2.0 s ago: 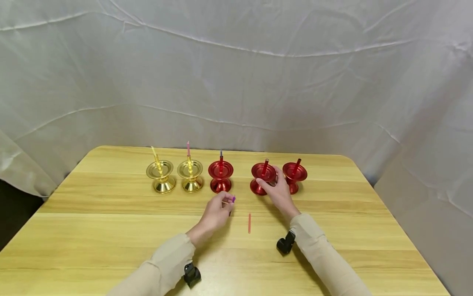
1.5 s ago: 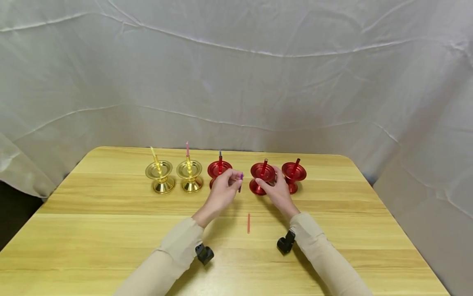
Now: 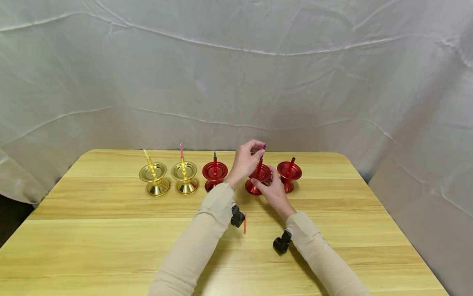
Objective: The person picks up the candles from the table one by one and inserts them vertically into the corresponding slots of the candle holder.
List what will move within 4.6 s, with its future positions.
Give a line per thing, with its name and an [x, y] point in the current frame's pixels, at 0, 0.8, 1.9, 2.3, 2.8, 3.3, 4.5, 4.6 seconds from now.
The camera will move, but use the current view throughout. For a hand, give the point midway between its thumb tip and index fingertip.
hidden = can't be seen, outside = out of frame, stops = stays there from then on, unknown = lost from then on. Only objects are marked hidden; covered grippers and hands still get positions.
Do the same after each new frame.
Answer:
left hand: [266, 148] [266, 150] [261, 159] [257, 166] [247, 178] [246, 195] [247, 222] [248, 223]
right hand: [261, 172] [260, 172] [261, 173] [263, 173] [275, 177] [300, 169] [293, 169] [293, 169]

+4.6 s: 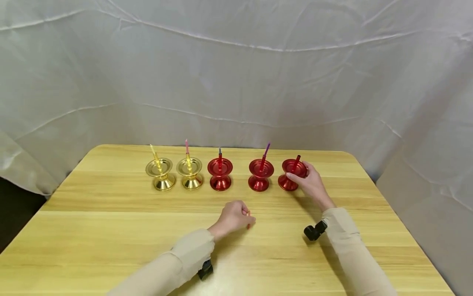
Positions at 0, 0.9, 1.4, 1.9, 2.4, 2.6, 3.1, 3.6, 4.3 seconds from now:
orange-red candle: [248, 220] [249, 207] [255, 194] [269, 179] [290, 158] [297, 154] [300, 151] stops
left hand: [252, 220] [249, 208] [257, 189] [272, 176] [293, 155] [300, 150] [302, 147] [301, 145] [304, 150]

